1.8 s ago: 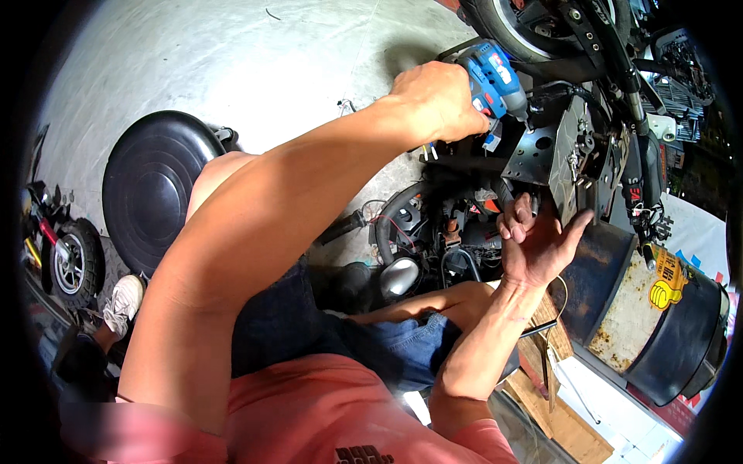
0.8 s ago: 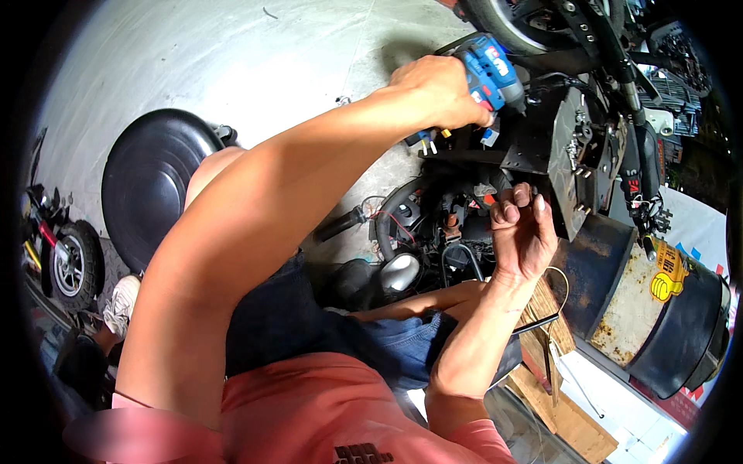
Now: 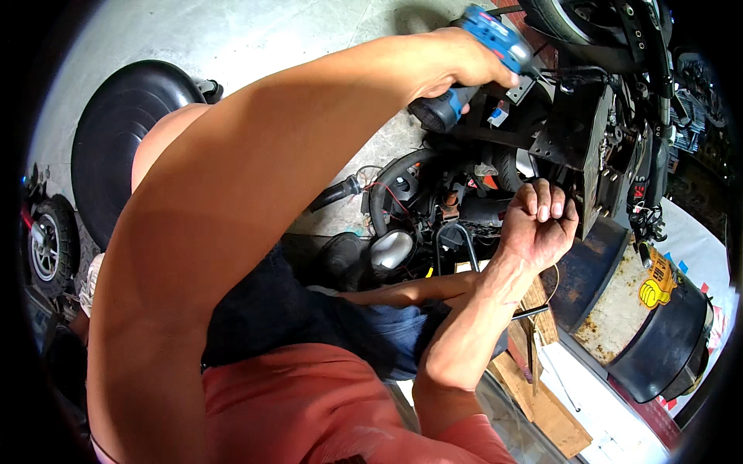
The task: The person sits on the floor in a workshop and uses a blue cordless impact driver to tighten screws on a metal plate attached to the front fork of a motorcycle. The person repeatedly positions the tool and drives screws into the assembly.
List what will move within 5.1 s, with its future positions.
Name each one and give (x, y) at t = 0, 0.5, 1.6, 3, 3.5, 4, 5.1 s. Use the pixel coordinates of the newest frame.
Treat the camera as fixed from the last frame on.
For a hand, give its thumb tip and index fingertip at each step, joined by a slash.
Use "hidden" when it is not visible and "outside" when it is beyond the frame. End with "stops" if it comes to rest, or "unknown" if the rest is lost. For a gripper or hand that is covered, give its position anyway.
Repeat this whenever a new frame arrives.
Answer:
blue cordless impact driver: (490, 49) (517, 65) (564, 61) (565, 56) (567, 53) (568, 51) (575, 58)
left hand: (524, 90)/(501, 83) (532, 115)/(501, 104) (539, 104)/(510, 83) (534, 80)/(520, 72) (528, 83)/(520, 71) (530, 86)/(520, 74) (533, 93)/(526, 79)

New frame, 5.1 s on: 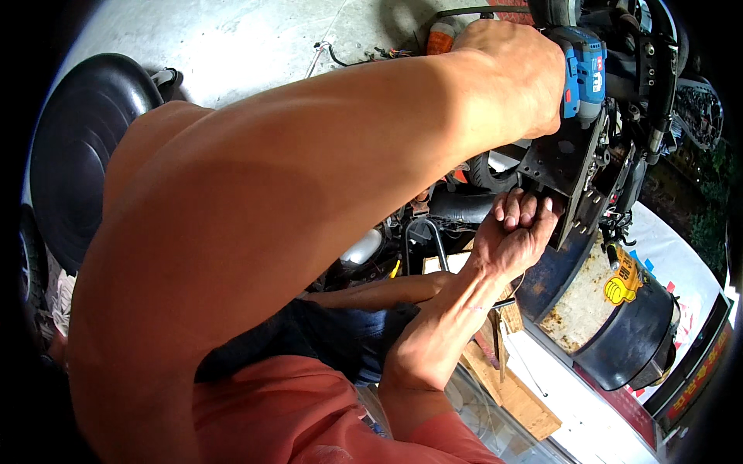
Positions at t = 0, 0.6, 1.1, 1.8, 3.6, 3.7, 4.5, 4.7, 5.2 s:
blue cordless impact driver: (580, 74) (578, 73) (582, 76) (582, 77) (534, 120) (535, 122) (539, 126) (535, 113) (551, 125)
left hand: (530, 104)/(523, 87) (530, 107)/(516, 83) (543, 110)/(524, 88) (545, 101)/(525, 82) (540, 174)/(496, 137) (542, 176)/(498, 138) (524, 163)/(480, 126) (513, 139)/(482, 96) (532, 162)/(497, 126)
right hand: (553, 201)/(542, 216) (549, 200)/(543, 206) (547, 200)/(540, 209) (546, 200)/(543, 207) (529, 251)/(539, 217) (530, 251)/(540, 217) (529, 240)/(547, 201) stops

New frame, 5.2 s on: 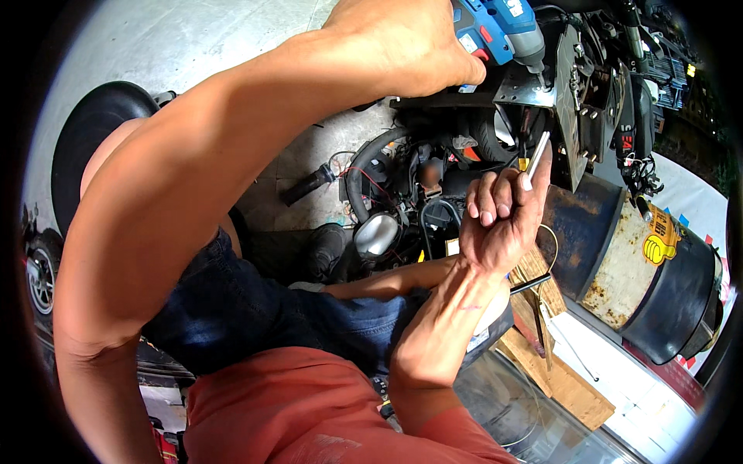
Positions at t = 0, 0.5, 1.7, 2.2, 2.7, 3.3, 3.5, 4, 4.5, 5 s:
blue cordless impact driver: (492, 30) (494, 30) (463, 34) (460, 22) (483, 16) (482, 14) (489, 8) (482, 16) (464, 28) (464, 21)
slim silver wrench: (537, 155) (537, 155) (520, 160) (520, 153) (515, 152) (518, 151) (522, 154) (532, 146) (514, 146) hidden
left hand: (485, 68)/(444, 51) (477, 62)/(430, 52) (471, 84)/(424, 54) (454, 70)/(442, 54) outside outside (510, 7)/(480, 16) (484, 71)/(473, 49) (474, 82)/(410, 53) (466, 81)/(434, 43)
right hand: (531, 178)/(544, 136) (524, 177)/(541, 137) (509, 176)/(522, 140) (508, 171)/(523, 137) (502, 170)/(518, 136) (508, 168)/(521, 136) (514, 170)/(525, 137) (509, 132)/(509, 146) (488, 128)/(497, 151) (552, 116)/(508, 154)

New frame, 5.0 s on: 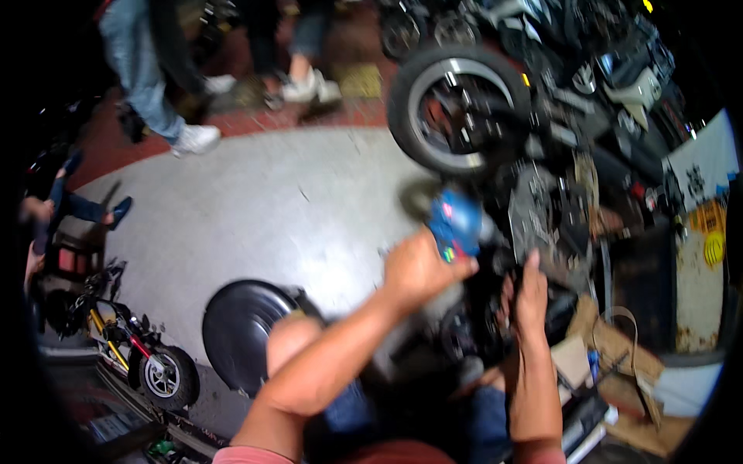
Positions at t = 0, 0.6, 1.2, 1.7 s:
right hand: (536, 252)/(516, 294) (537, 248)/(517, 279) (540, 245)/(520, 276) (532, 271)/(512, 268)

